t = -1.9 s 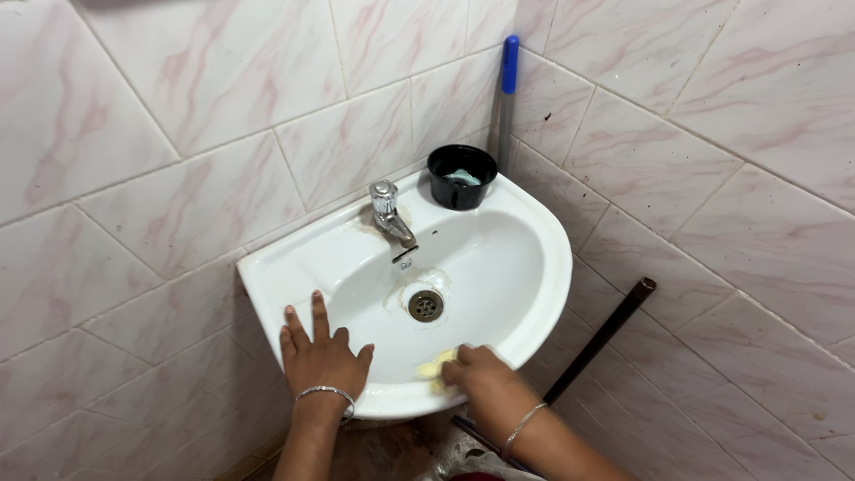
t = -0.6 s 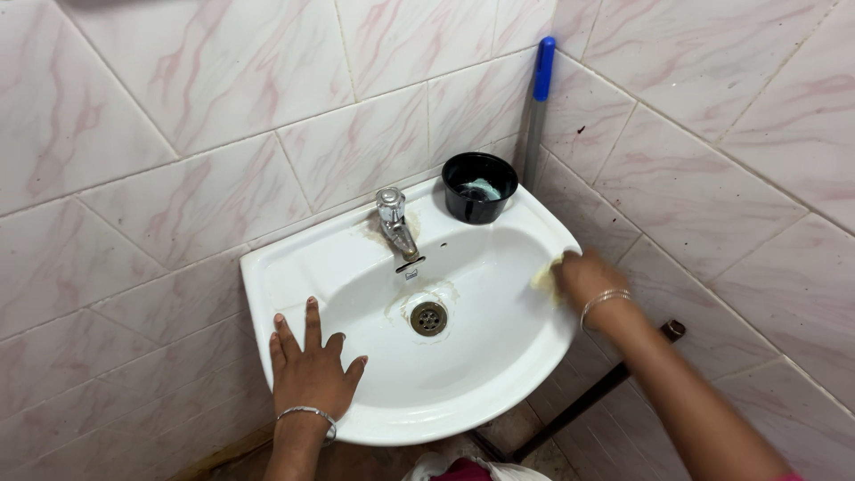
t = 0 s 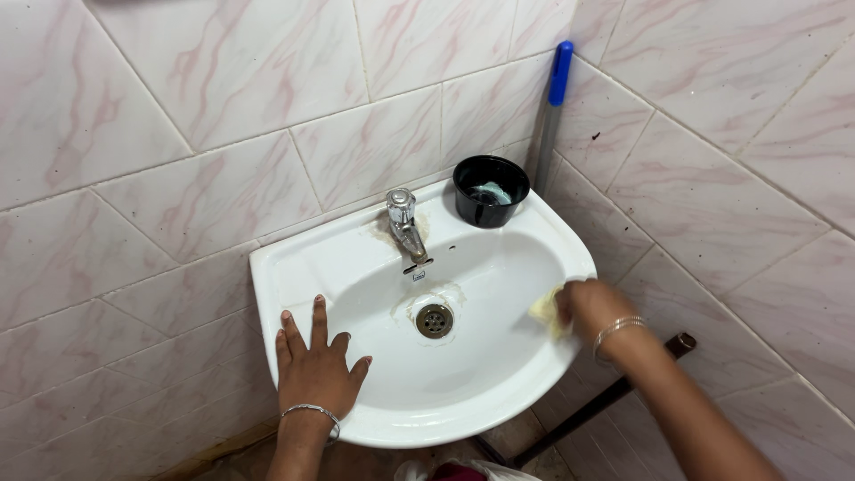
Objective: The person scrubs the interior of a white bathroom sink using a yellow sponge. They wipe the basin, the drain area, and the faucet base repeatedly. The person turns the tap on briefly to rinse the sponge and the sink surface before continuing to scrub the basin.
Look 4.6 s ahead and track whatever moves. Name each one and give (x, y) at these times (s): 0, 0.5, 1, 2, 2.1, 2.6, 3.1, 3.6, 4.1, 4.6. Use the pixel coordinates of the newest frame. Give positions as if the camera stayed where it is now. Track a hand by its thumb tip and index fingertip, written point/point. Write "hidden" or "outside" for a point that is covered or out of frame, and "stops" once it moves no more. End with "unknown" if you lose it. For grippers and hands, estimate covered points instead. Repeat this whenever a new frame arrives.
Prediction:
yellow sponge: (548, 311) (549, 325) (553, 311) (564, 275) (564, 261) (547, 329) (550, 314) (561, 254) (483, 368) (559, 245)
right hand: (571, 324)/(568, 324) (582, 326)/(571, 331) (577, 325)/(569, 324) (590, 283)/(579, 285) (593, 270)/(581, 272) (572, 337)/(559, 340) (565, 331)/(558, 328) (588, 264)/(574, 266) (517, 400)/(481, 380) (583, 256)/(561, 253)

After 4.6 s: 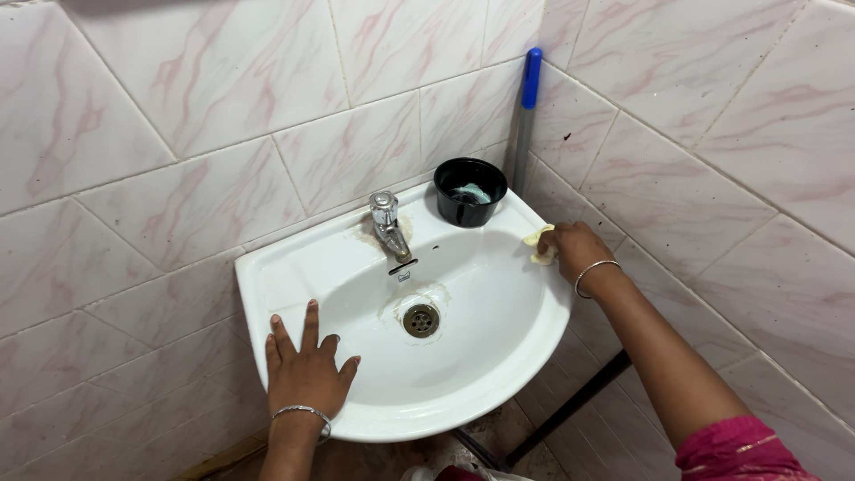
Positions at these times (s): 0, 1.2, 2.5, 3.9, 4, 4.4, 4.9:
yellow sponge: (540, 243) (493, 353) (370, 384) (452, 378) (459, 368) (393, 388) (433, 338)
right hand: (563, 253)/(541, 251) (511, 380)/(491, 355) (401, 421)/(381, 405) (467, 373)/(450, 379) (487, 370)/(463, 376) (416, 393)/(389, 392) (438, 366)/(453, 364)

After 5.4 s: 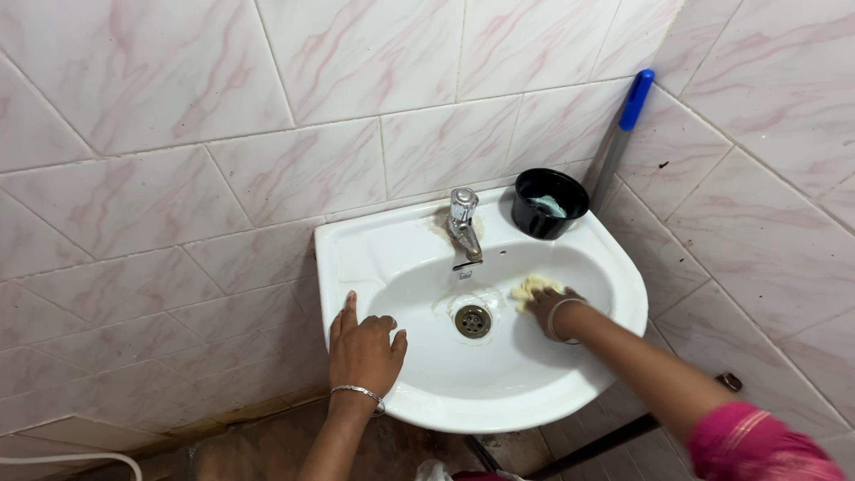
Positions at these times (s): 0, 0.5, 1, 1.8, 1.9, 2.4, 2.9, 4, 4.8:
yellow sponge: (534, 290) (462, 361) (401, 321) (432, 376) (495, 364) (419, 370) (507, 364) (483, 361) (431, 378)
right hand: (546, 332)/(534, 319) (492, 377)/(465, 369) (427, 362)/(404, 330) (464, 390)/(433, 381) (513, 372)/(498, 375) (448, 384)/(423, 377) (525, 371)/(516, 370) (491, 331)/(488, 348) (459, 392)/(437, 388)

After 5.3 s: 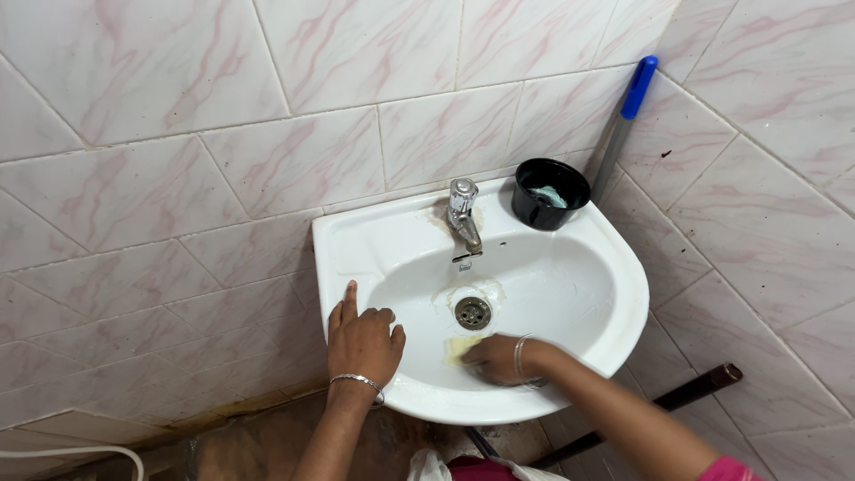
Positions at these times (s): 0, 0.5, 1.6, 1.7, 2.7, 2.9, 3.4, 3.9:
yellow sponge: (464, 350) (462, 377) (410, 351) stops
left hand: (398, 327)/(389, 326) (473, 381)/(465, 381) (416, 351)/(407, 353) (415, 351)/(407, 353) stops
right hand: (475, 372)/(469, 371) (480, 261)/(469, 254) (479, 265)/(470, 265) (471, 265)/(466, 263) (439, 292)/(437, 304) (435, 263)/(442, 262) (471, 203)/(475, 206) (478, 256)/(480, 259)

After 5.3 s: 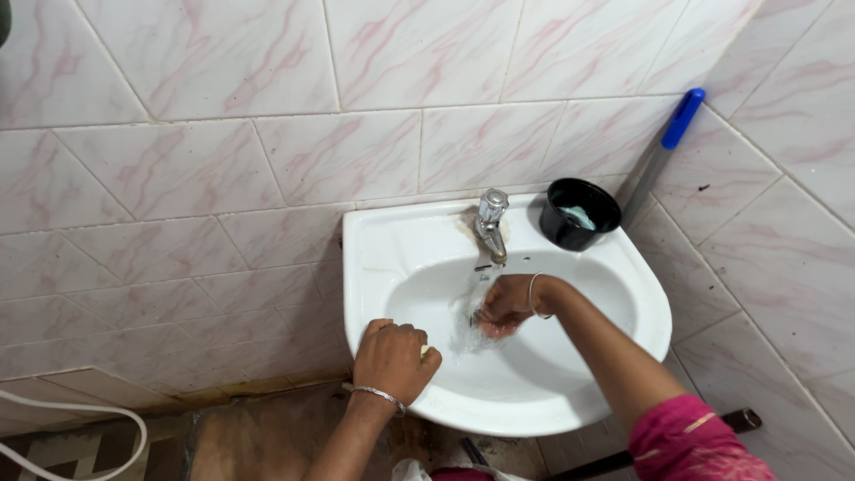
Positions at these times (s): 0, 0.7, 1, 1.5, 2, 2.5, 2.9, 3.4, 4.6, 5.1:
yellow sponge: (425, 350) (425, 349) (425, 348) (422, 348) (526, 373) (435, 371) (505, 341) (577, 338) (543, 352) (432, 363)
left hand: (429, 349)/(420, 354) (428, 347)/(419, 356) (428, 346)/(419, 355) (427, 348)/(418, 356) (423, 336)/(418, 345) (419, 333)/(420, 337) (418, 335)/(418, 340) stops
right hand: (486, 311)/(489, 318) (464, 199)/(493, 200) (478, 201)/(490, 202) (469, 239)/(481, 201) (549, 380)/(538, 369) (441, 380)/(424, 364) (501, 377)/(503, 349) (584, 353)/(583, 349) (548, 375)/(530, 364) (436, 381)/(420, 363)

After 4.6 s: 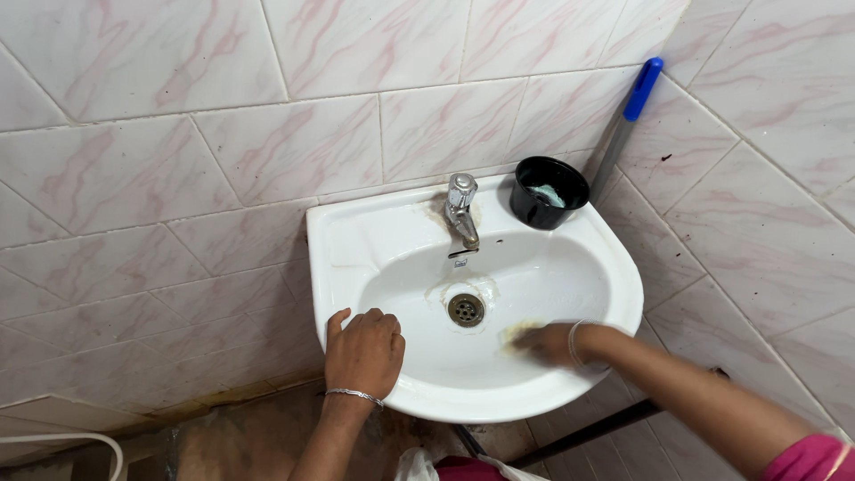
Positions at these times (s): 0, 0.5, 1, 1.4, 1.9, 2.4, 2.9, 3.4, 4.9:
yellow sponge: (521, 335) (410, 358) (518, 327) (536, 307) (429, 355) (420, 349) (555, 290) (540, 322) (561, 304)
right hand: (527, 358)/(510, 349) (415, 376)/(399, 359) (504, 360)/(500, 334) (533, 340)/(522, 311) (442, 381)/(424, 358) (424, 375)/(412, 357) (536, 340)/(539, 301) (543, 351)/(522, 333) (568, 327)/(551, 302)

